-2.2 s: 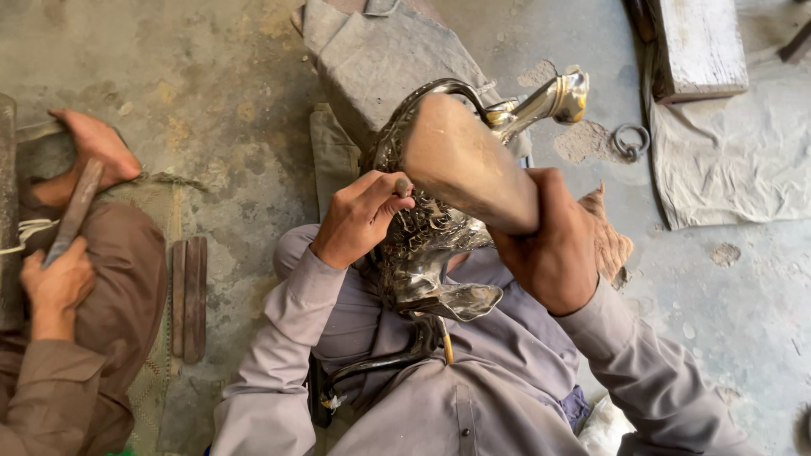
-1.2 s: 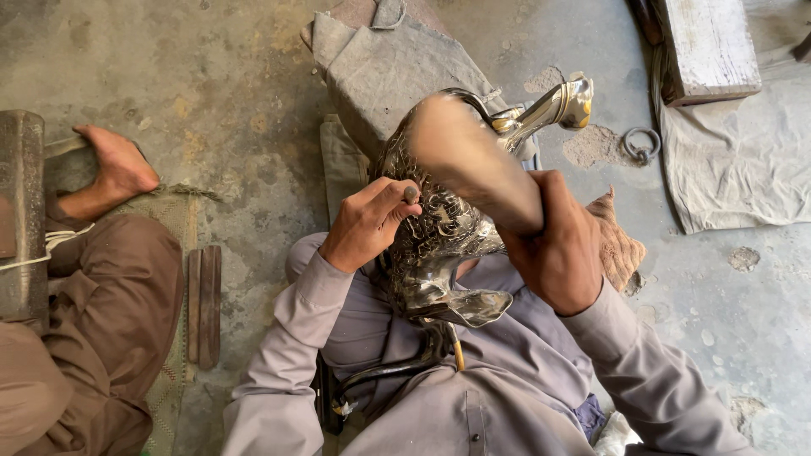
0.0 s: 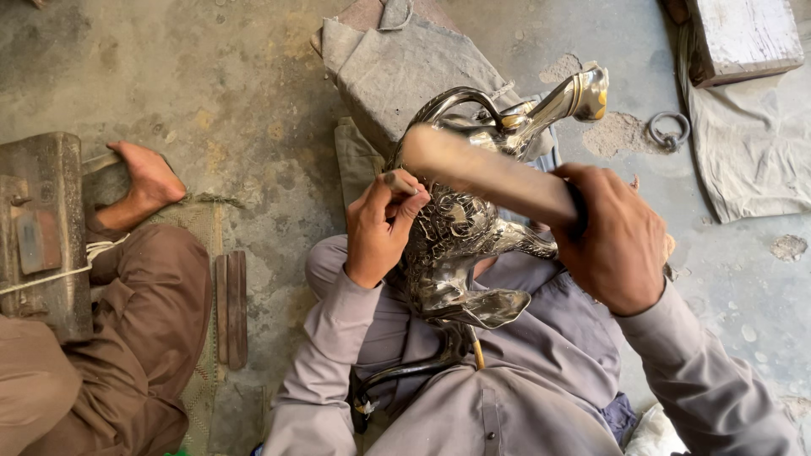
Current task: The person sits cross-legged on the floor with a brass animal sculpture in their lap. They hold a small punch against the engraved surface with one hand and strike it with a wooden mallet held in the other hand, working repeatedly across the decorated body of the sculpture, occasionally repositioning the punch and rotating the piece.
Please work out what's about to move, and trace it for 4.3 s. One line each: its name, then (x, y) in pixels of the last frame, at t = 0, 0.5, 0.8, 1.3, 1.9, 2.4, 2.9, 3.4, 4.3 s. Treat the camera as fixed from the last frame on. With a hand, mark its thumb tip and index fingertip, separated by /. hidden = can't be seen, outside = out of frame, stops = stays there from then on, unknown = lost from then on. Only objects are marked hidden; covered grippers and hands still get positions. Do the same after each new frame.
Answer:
wooden mallet stick: (522, 190) (555, 127) (554, 122) (591, 106) (621, 92) (580, 129) (582, 173) (585, 182) (594, 146)
small metal punch: (404, 185) (432, 175) (433, 180) (430, 182) (434, 181) (434, 181) (435, 183) (443, 184) (434, 183)
left hand: (424, 195)/(411, 191) (444, 190)/(432, 171) stops
right hand: (555, 217)/(562, 171) (576, 163)/(588, 112) (591, 163)/(594, 100) (590, 155)/(610, 98) (591, 163)/(598, 108) (593, 166)/(597, 119) (605, 182)/(588, 145) (610, 188)/(596, 151) (623, 141)/(597, 116)

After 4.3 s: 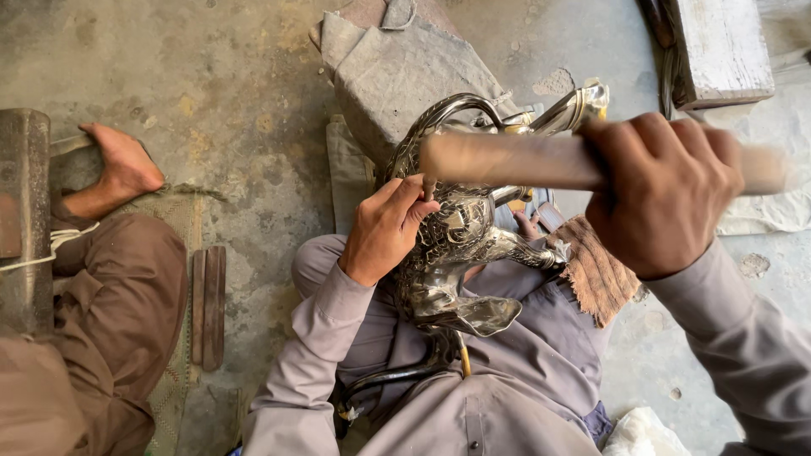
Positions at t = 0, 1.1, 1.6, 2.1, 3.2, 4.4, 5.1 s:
wooden mallet stick: (589, 162) (581, 121) (593, 125) (581, 130) (582, 161) (623, 292) (554, 200)
small metal punch: (428, 189) (429, 184) (430, 186) (430, 186) (430, 191) (395, 176) (447, 174)
left hand: (438, 203)/(428, 179) (439, 203)/(432, 175) (438, 203)/(431, 179) (439, 204)/(432, 176) (437, 207)/(433, 181) (419, 192)/(406, 182) (451, 194)/(445, 161)
right hand: (617, 160)/(595, 134) (590, 167)/(595, 119) (583, 176)/(591, 125) (585, 175)/(590, 131) (573, 187)/(583, 154) (579, 305)/(617, 288) (541, 231)/(574, 204)

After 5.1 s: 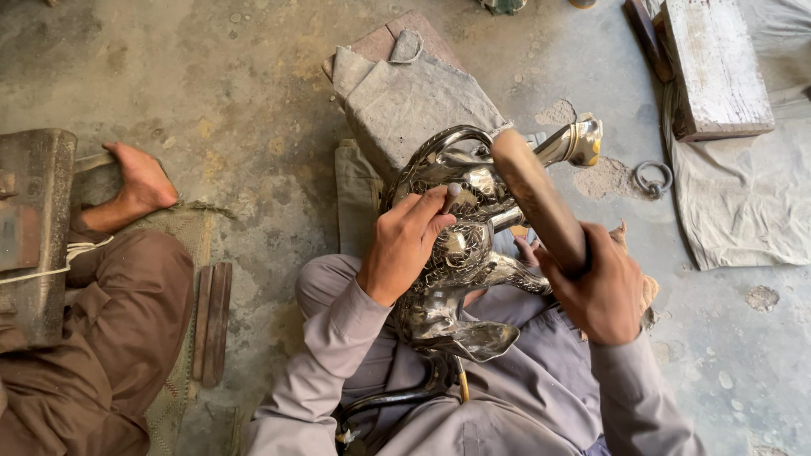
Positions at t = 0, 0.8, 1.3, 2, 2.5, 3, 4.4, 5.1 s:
wooden mallet stick: (555, 225) (523, 191) (541, 199) (551, 211) (595, 224) (614, 218) (636, 195) (477, 177)
small metal punch: (450, 198) (436, 205) (366, 199) (409, 229) (439, 240) (408, 235) (420, 225) (426, 223)
left hand: (454, 217)/(448, 185) (446, 212)/(435, 195) (390, 212)/(377, 200) (431, 239)/(422, 223) (456, 252)/(446, 235) (432, 240)/(416, 224) (441, 221)/(429, 211) (451, 215)/(437, 203)
right hand: (542, 256)/(576, 230) (546, 188)/(559, 180) (548, 234)/(573, 193) (566, 256)/(578, 193) (626, 260)/(628, 217) (591, 208)/(593, 196) (629, 185)/(620, 161) (524, 180)/(498, 136)

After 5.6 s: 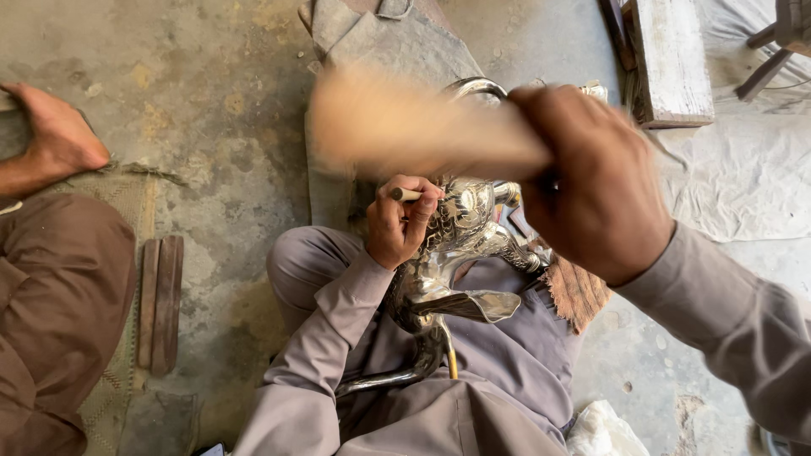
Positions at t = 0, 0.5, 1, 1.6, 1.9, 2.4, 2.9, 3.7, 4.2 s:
wooden mallet stick: (475, 137) (476, 139) (511, 159) (533, 173) (554, 176) (602, 139) (459, 133) (538, 136) (571, 129)
right hand: (525, 149)/(510, 100) (525, 150)/(509, 108) (514, 135)/(518, 130) (518, 154)/(503, 131) (526, 157)/(524, 144) (538, 122)/(569, 131) (483, 118)/(480, 101) (477, 136)/(488, 120) (482, 134)/(513, 131)

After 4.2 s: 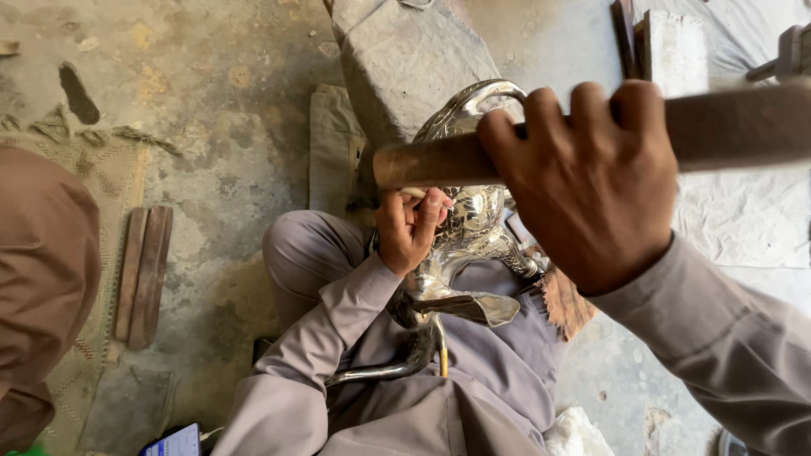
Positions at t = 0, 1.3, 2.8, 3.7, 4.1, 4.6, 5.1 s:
wooden mallet stick: (589, 142) (522, 229) (513, 252) (463, 267) (448, 307) (516, 269) (475, 285)
small metal punch: (416, 194) (361, 350) hidden hidden hidden hidden hidden
engraved brass elephant sculpture: (469, 218) (421, 232) (462, 230) stops
left hand: (442, 188)/(430, 185) (351, 347)/(356, 325) (385, 243)/(372, 223) (409, 245)/(404, 229) unknown
right hand: (499, 137)/(531, 137) (497, 256)/(497, 240) (542, 240)/(560, 230) (535, 257)/(548, 235) (538, 246)/(545, 238) (543, 262)/(548, 237) (544, 256)/(545, 239)

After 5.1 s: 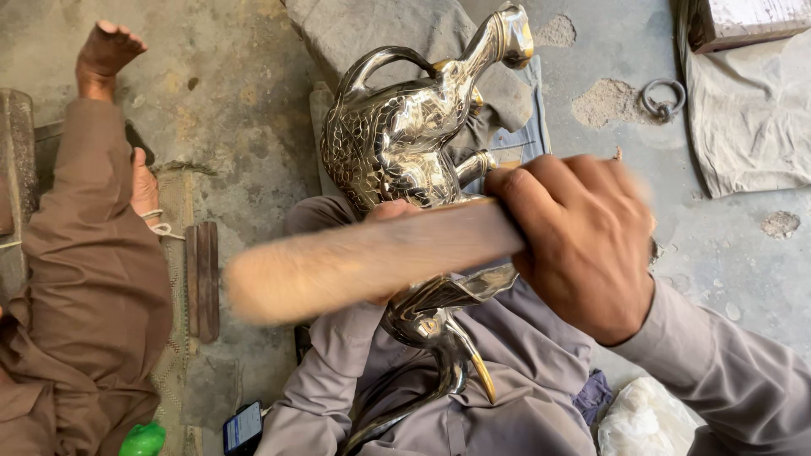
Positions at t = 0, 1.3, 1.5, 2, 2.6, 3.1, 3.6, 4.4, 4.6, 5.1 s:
wooden mallet stick: (437, 243) (506, 209) (499, 209) (458, 240) (460, 241) (441, 280) (475, 240) (427, 274) (462, 243) (470, 238)
right hand: (511, 200)/(505, 180) (521, 199)/(507, 178) (523, 200)/(509, 176) (524, 224)/(507, 182) (509, 225)/(505, 192) (496, 237)/(501, 204) (502, 236)/(499, 200) (496, 237)/(494, 204) (496, 229)/(498, 199) (499, 230)/(500, 203)

